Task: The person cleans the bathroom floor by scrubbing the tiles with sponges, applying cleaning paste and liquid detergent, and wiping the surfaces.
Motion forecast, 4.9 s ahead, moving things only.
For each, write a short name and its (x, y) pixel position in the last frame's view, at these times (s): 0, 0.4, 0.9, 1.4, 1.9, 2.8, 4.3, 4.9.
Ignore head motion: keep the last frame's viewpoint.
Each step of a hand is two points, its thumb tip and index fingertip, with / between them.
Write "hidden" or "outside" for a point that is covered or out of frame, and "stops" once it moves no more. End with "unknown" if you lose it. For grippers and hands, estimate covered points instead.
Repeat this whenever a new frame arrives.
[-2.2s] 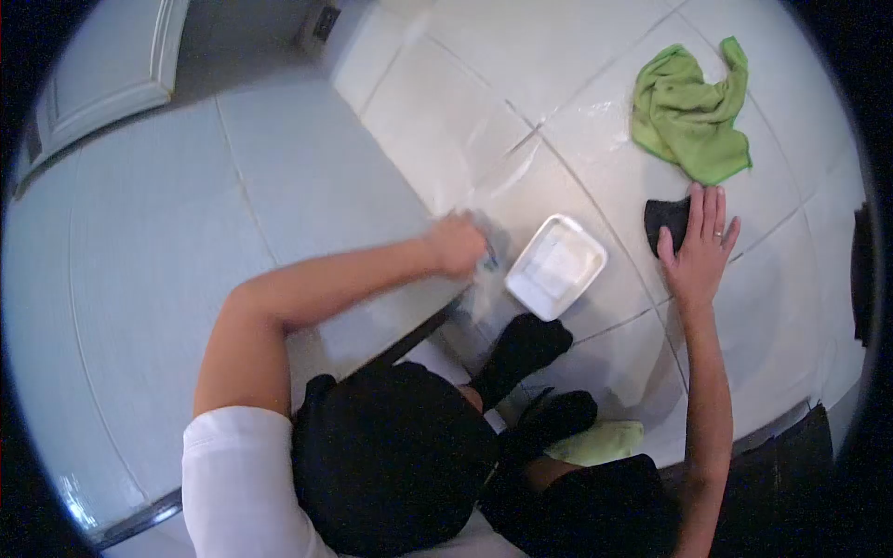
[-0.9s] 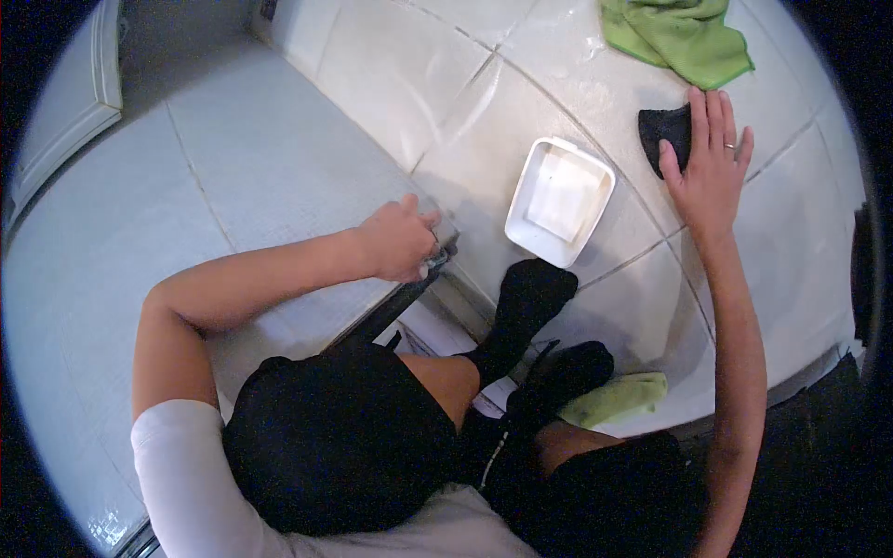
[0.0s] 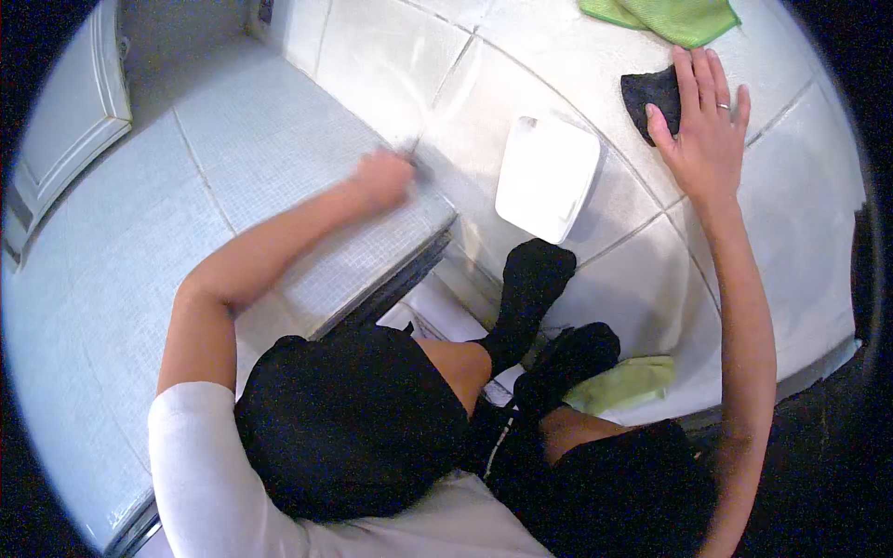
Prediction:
green and white sponge: (409, 166) (392, 148) (343, 111) (361, 104) (360, 91) (372, 112) (95, 186) (188, 126)
left hand: (398, 194)/(395, 181) (392, 173)/(387, 162) (346, 123)/(342, 119) (391, 93)/(354, 98) (393, 84)/(351, 87) (405, 113)/(387, 115) (107, 187)/(88, 186) (203, 131)/(185, 118)
right hand: (656, 104)/(677, 48) (657, 102)/(677, 47) (686, 85)/(711, 31) (720, 48)/(747, 8) (717, 43)/(746, 5) (719, 43)/(744, 0) (733, 40)/(754, 1) unknown

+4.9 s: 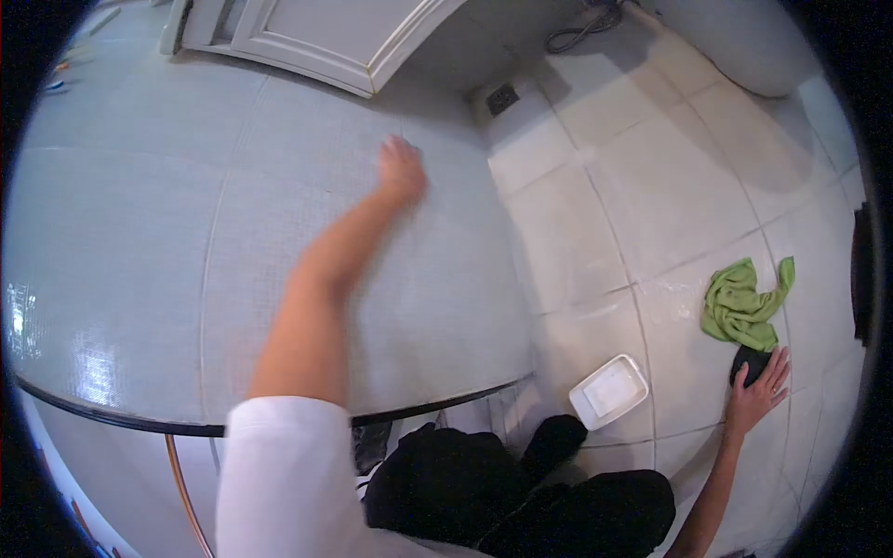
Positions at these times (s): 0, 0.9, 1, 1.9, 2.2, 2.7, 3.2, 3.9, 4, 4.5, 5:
green and white sponge: (409, 158) (416, 324) (418, 262) (459, 341) (444, 352) (511, 326) (506, 354) (521, 363) (516, 363) (524, 370) (559, 340)
left hand: (419, 176)/(410, 147) (379, 341)/(424, 334) (388, 286)/(426, 263) (439, 374)/(466, 363) (429, 378)/(458, 362) (510, 345)/(522, 325) (491, 377)/(511, 358) (514, 393)/(519, 381) (513, 395)/(515, 383) (520, 391)/(527, 380) (556, 362)/(566, 339)

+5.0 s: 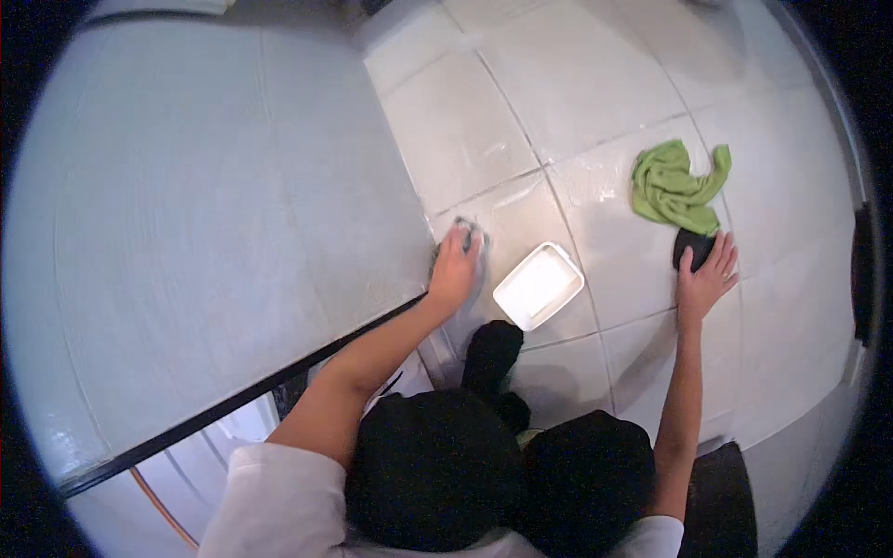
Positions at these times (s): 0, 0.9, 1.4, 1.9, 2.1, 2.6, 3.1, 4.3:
green and white sponge: (469, 237) (481, 225) (481, 190) (441, 209) (427, 179) (478, 259) (583, 263) (588, 287)
black scouring pad: (695, 250) (695, 250) (695, 250) (695, 250) (695, 250) (695, 250) (695, 250) (684, 264)
white rectangular plastic tub: (539, 286) (539, 286) (539, 286) (539, 286) (539, 286) (539, 286) (561, 355) (557, 374)
left hand: (471, 262)/(477, 235) (484, 248)/(486, 220) (497, 215)/(488, 184) (460, 221)/(435, 200) (451, 194)/(424, 173) (478, 285)/(482, 254) (579, 274)/(594, 262) (567, 298)/(592, 299)
right hand: (691, 247)/(722, 230) (690, 250)/(721, 233) (690, 250)/(720, 232) (689, 247)/(718, 229) (688, 247)/(718, 229) (690, 245)/(718, 227) (690, 246)/(720, 226) (675, 273)/(689, 255)

